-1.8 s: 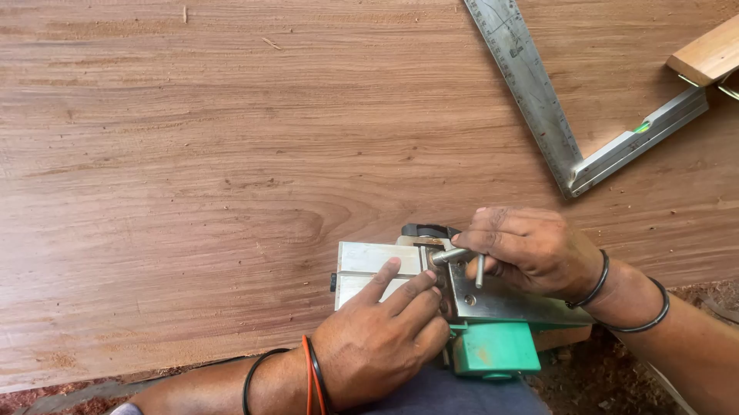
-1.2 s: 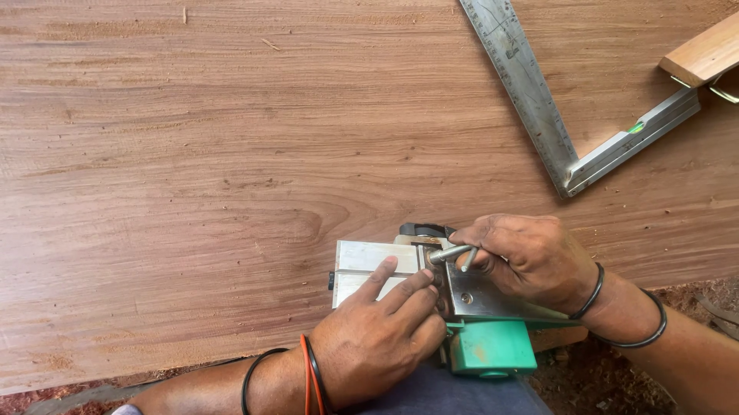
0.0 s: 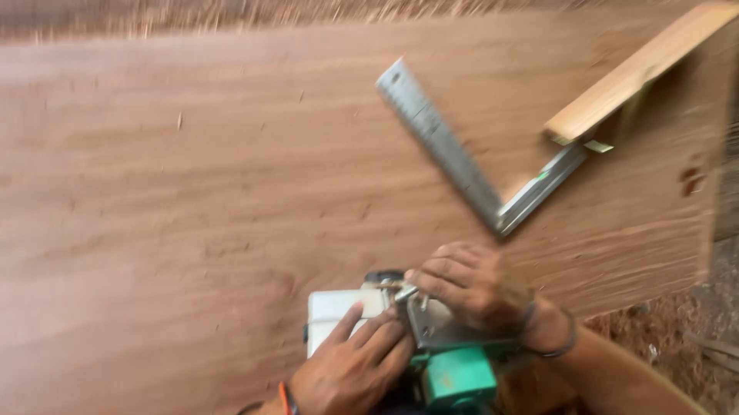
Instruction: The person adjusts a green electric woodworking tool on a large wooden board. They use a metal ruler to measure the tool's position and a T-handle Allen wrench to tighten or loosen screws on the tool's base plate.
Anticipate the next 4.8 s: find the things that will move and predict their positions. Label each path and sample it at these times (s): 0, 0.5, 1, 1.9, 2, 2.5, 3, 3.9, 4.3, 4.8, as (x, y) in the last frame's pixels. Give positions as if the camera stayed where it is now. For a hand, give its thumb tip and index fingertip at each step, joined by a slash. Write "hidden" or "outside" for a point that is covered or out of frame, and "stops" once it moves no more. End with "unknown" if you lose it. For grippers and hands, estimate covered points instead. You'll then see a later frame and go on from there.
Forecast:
green electric planer: (418, 341) (417, 347) (453, 310) (432, 307) stops
metal T-handle wrench: (411, 290) (416, 250) (432, 189) stops
metal try square ruler with level: (453, 159) (453, 159) (467, 120) (423, 217) (422, 221) stops
left hand: (392, 371)/(409, 335) (392, 384)/(401, 349) (412, 332)/(437, 298) (398, 332)/(397, 302) stops
right hand: (429, 287)/(413, 272) (408, 233)/(403, 213) (482, 165)/(504, 134) (459, 236)/(452, 197) (460, 238)/(447, 205) (462, 233)/(451, 203) (462, 233)/(450, 205) stops

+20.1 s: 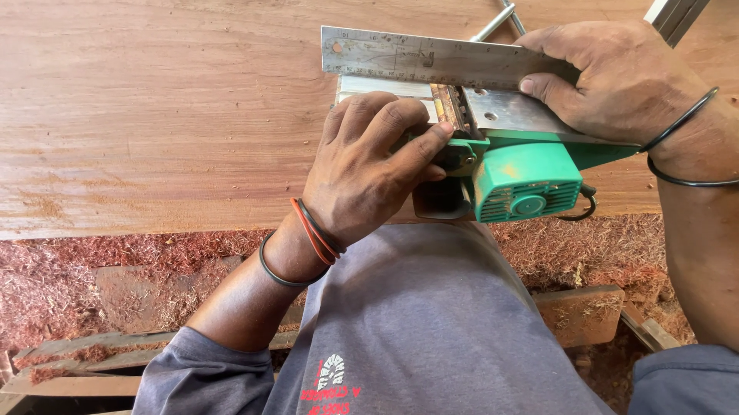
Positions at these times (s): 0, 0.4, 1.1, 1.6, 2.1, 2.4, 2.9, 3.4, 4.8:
metal try square ruler with level: (484, 65) (482, 64) (485, 65) (487, 65) (486, 66) (485, 67) (486, 67) (487, 66) (497, 88)
left hand: (441, 176)/(449, 126) (440, 176)/(450, 127) (440, 172)/(451, 125) (440, 174)/(454, 125) (440, 173)/(449, 126) (440, 173)/(450, 129) (443, 174)/(452, 124) (443, 170)/(453, 127) (435, 162)/(450, 122)
right hand: (526, 84)/(523, 42) (527, 83)/(517, 44) (526, 86)/(515, 48) (529, 86)/(519, 47) (529, 84)/(522, 46) (528, 86)/(521, 48) (529, 88)/(519, 50) (531, 83)/(513, 51) (548, 110)/(530, 66)

